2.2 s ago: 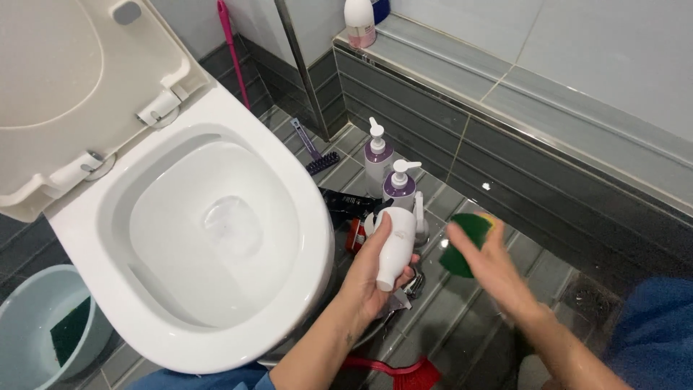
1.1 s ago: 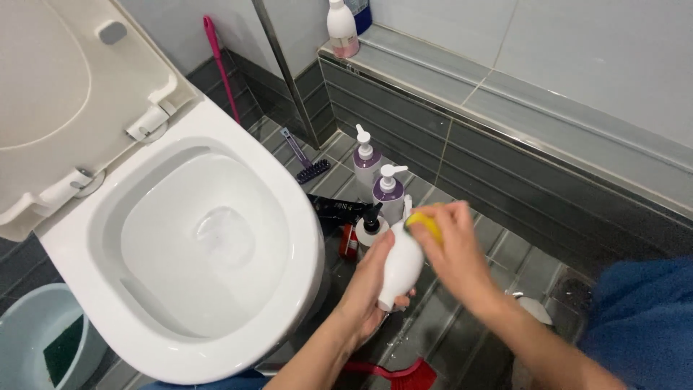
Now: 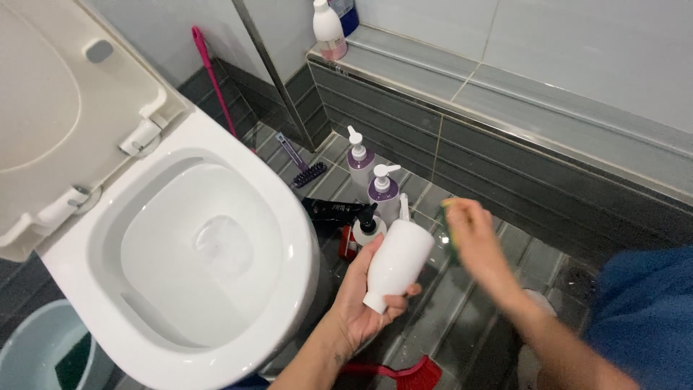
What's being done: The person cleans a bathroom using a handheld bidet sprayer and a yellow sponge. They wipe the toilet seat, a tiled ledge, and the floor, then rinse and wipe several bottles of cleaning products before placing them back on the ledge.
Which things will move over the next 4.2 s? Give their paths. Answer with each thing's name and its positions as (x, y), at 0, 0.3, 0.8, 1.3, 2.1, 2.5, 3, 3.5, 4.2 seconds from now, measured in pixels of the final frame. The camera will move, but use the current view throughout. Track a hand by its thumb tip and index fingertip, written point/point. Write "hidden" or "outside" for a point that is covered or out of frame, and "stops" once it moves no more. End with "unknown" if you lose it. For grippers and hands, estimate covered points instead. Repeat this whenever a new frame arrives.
plain white bottle: (398, 263) (398, 262) (397, 265) (400, 269) (402, 261) (389, 260) (409, 269) (386, 272) (454, 254)
yellow and green sponge: (452, 230) (439, 238) (437, 227) (421, 253) (416, 271) (447, 242) (439, 252) (439, 285) (423, 285)
left hand: (383, 233)/(418, 247) (382, 229)/(417, 238) (388, 230)/(421, 253) (394, 233)/(410, 241) (393, 231)/(420, 247) (364, 221)/(411, 240) (430, 297)/(420, 250) (374, 235)/(402, 249) (401, 310)/(395, 299)
right hand: (449, 210)/(440, 207) (434, 233)/(425, 221) (426, 231)/(427, 221) (405, 260)/(405, 247) (407, 268)/(407, 249) (435, 241)/(427, 226) (428, 238)/(422, 227) (426, 273)/(431, 272) (439, 269)/(462, 241)

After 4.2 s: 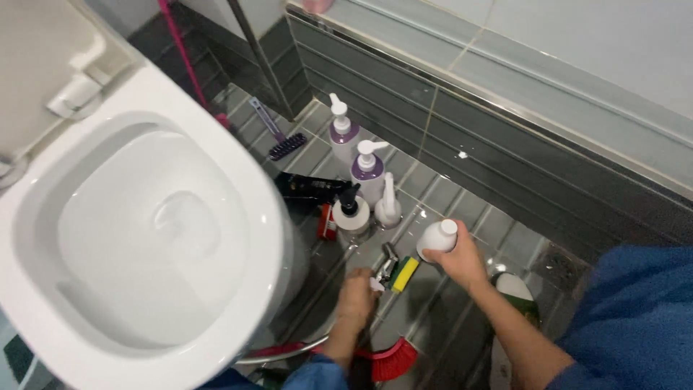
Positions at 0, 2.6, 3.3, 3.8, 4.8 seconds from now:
plain white bottle: (437, 239) outside stops
chrome bidet sprayer: (384, 266) (348, 186) (377, 195) (408, 206) (363, 179)
white trigger spray bottle: (388, 206) hidden (389, 187) (371, 148) (347, 116)
left hand: (379, 291)/(373, 280) (353, 200)/(349, 182) (387, 219)/(370, 227) (415, 238)/(404, 228) (372, 198)/(364, 207)
right hand: (420, 253)/(445, 224) (331, 42)/(335, 46) (395, 185)/(404, 192) (382, 158)/(367, 144) (370, 115)/(366, 99)

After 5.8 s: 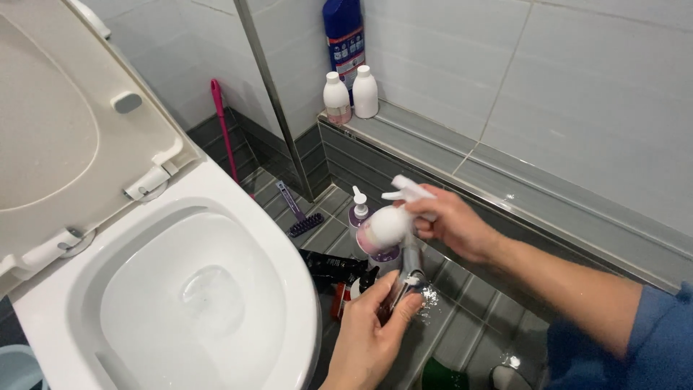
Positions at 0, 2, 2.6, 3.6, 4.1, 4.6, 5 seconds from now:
chrome bidet sprayer: (409, 273) (411, 301) (367, 254) hidden hidden (384, 275) (413, 288)
white trigger spray bottle: (389, 223) (386, 86) stops
white and purple pump bottle: (360, 217) (360, 217) (358, 232) (390, 118) (416, 89) (414, 83) (416, 82)
left hand: (415, 296)/(413, 297) (416, 323)/(403, 299) (376, 268)/(380, 264) unknown
right hand: (406, 208)/(397, 204) (368, 202)/(373, 199) (350, 216)/(356, 218) (398, 44)/(399, 42) (423, 24)/(421, 14) (410, 24)/(431, 1) (392, 251)/(387, 240)

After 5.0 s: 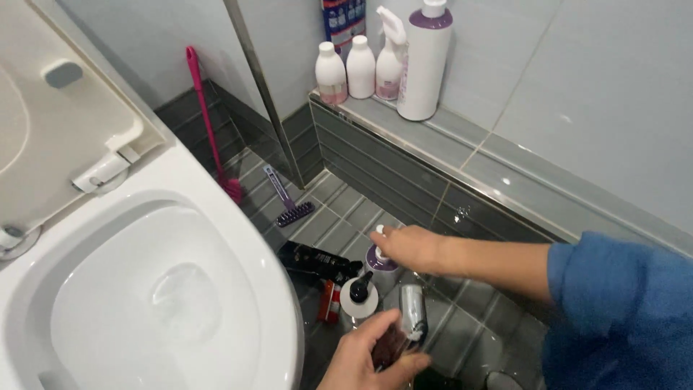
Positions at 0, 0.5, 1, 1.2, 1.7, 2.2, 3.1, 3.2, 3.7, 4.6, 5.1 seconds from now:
chrome bidet sprayer: (412, 320) (397, 308) (409, 308) (407, 292) (400, 278) (363, 272) (477, 377) (476, 376) (453, 352) (399, 297) (434, 322)
white and purple pump bottle: (382, 263) (408, 139) (459, 85) stops
small white bottle with teal label: (377, 236) (377, 236) (377, 236) (377, 236) (377, 236) (379, 240) (505, 142) (498, 145) (506, 136) stops
cream bottle with black pump: (358, 299) (358, 299) (358, 299) (358, 299) (358, 299) (358, 299) (358, 299) (358, 299) (358, 309) (415, 223) (599, 134)
left hand: (431, 354)/(410, 346) (408, 337)/(391, 302) (420, 344)/(411, 296) (421, 333)/(424, 316) (411, 310)/(411, 292) (377, 297)/(372, 272) outside outside outside/(444, 364) (409, 326)/(402, 302) (446, 365)/(429, 322)
right hand: (386, 257)/(381, 244) (435, 56)/(446, 60) (482, 4)/outside (417, 103)/(423, 107) (396, 179)/(389, 183) (392, 229)/(371, 223) (519, 121)/(525, 118) (502, 123)/(516, 97) (366, 307)/(347, 294) (431, 165)/(426, 168) (660, 48)/(646, 62)

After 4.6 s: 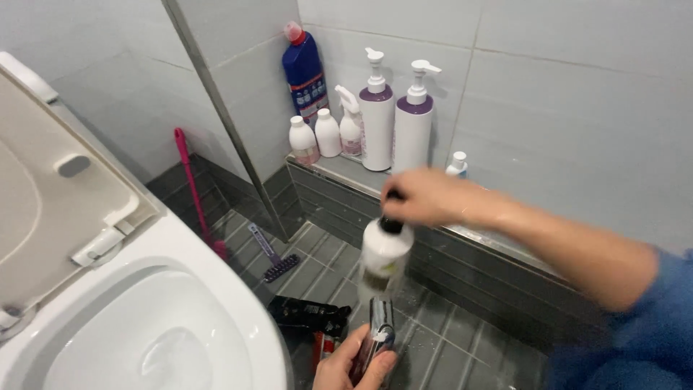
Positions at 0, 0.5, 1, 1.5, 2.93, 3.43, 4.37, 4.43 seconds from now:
chrome bidet sprayer: (380, 328) (414, 348) (423, 364) outside (395, 378) (419, 381) (427, 360) (428, 361)
cream bottle with black pump: (384, 258) (511, 169) (402, 363) stops
red and white scrub brush: (324, 348) (324, 348) (324, 348) (324, 348) (382, 320) (501, 249) (516, 219) (524, 209)
left hand: (391, 354)/(384, 333) (431, 389)/(412, 350) (413, 389)/(408, 357) outside outside/(385, 370) outside/(414, 381) (430, 381)/(426, 365) (431, 385)/(428, 364)
right hand: (387, 207)/(386, 210) (536, 106)/(533, 115) (448, 110)/(461, 96) (361, 344)/(379, 337) (398, 323)/(397, 313) (490, 257)/(505, 246) (482, 214)/(533, 205) (488, 201)/(549, 185)

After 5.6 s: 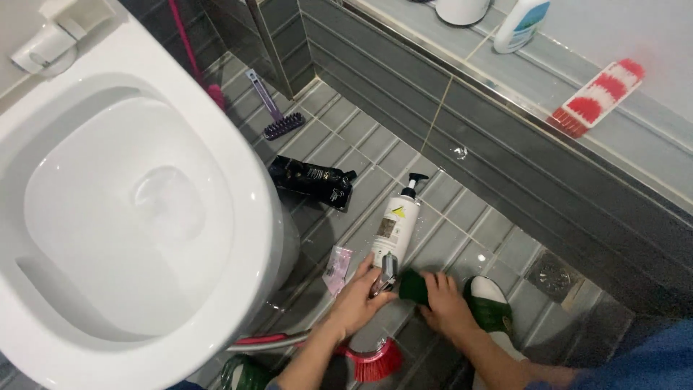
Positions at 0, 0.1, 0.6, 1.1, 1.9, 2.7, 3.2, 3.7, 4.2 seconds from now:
yellow and green sponge: (413, 286) (415, 276) (412, 228) (412, 223) (428, 255) (400, 210) (424, 185) (414, 188) (410, 222)
chrome bidet sprayer: (387, 273) (387, 271) (398, 271) (398, 261) (380, 252) (359, 260) stops
cream bottle with black pump: (395, 227) (395, 227) (395, 227) (395, 227) (395, 227) (404, 192) (408, 198) (411, 200) (410, 194)
left hand: (393, 295)/(387, 273) (393, 291)/(386, 266) (405, 290)/(394, 271) (415, 271)/(404, 263) (388, 263)/(377, 250) (410, 238)/(384, 214) (416, 244)/(388, 217) (422, 245)/(391, 220) (415, 244)/(389, 221)
right hand: (418, 306)/(421, 272) (418, 290)/(426, 262) (407, 228)/(418, 211) (410, 234)/(418, 213) (418, 239)/(431, 247) (399, 219)/(403, 204) (418, 200)/(426, 183) (412, 203)/(418, 185) (410, 229)/(420, 210)

